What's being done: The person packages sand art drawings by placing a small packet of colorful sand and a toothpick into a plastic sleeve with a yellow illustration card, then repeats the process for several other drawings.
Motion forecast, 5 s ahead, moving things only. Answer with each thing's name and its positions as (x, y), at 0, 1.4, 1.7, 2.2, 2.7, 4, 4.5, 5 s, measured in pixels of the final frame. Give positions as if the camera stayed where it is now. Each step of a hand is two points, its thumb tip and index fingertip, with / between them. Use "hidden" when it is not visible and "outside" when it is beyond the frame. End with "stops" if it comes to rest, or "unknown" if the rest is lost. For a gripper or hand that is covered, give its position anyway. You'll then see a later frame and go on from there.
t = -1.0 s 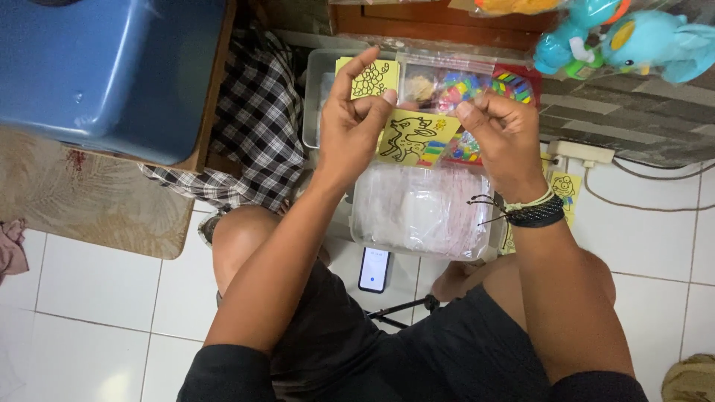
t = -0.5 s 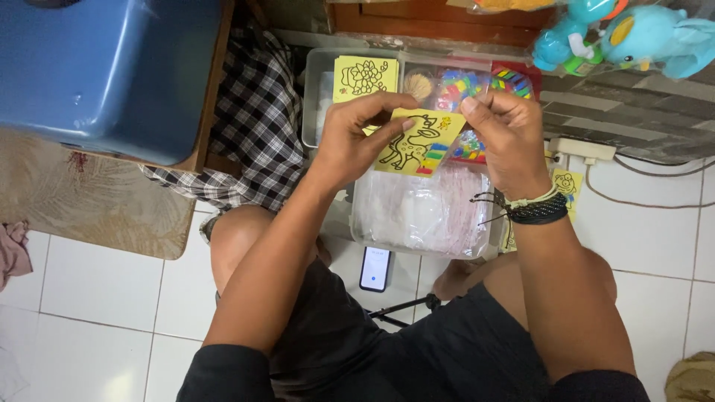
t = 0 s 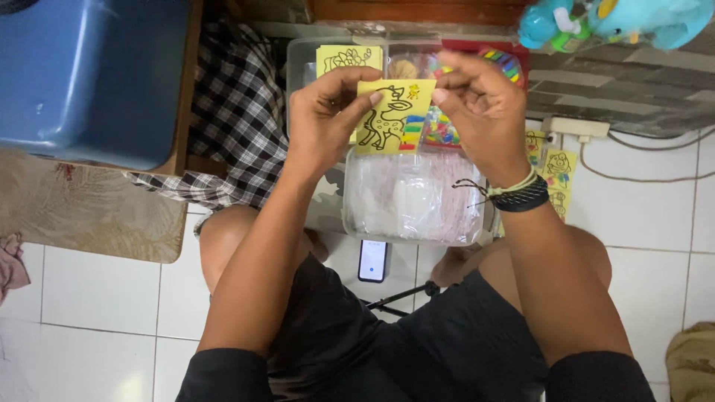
yellow deer card in a clear sleeve with sand packet: (393, 116) (390, 117) (391, 118) (395, 122) (403, 120) (618, 148) (534, 179) (511, 180)
left hand: (377, 98)/(378, 77) (369, 104)/(367, 95) (373, 108)/(368, 100) (369, 103)/(371, 90) (371, 100)/(368, 90) (303, 122)/(305, 106) (272, 142)/(268, 123) (293, 140)/(291, 121)
right hand: (436, 99)/(444, 56) (427, 101)/(430, 95) (433, 100)/(431, 98) (434, 101)/(435, 79) (436, 101)/(439, 93) (666, 148)/(696, 133) (566, 169)/(568, 169) (545, 172)/(545, 170)

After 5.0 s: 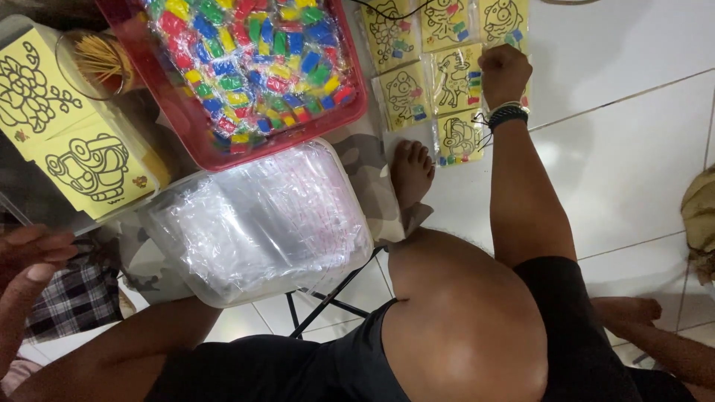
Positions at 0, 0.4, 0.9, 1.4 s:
left hand: (42, 266)/(37, 230) (85, 265)/(78, 230) (135, 274)/(126, 255) (224, 239)/(222, 213)
right hand: (485, 61)/(484, 60) (496, 58)/(497, 47) outside (269, 240)/(293, 215)

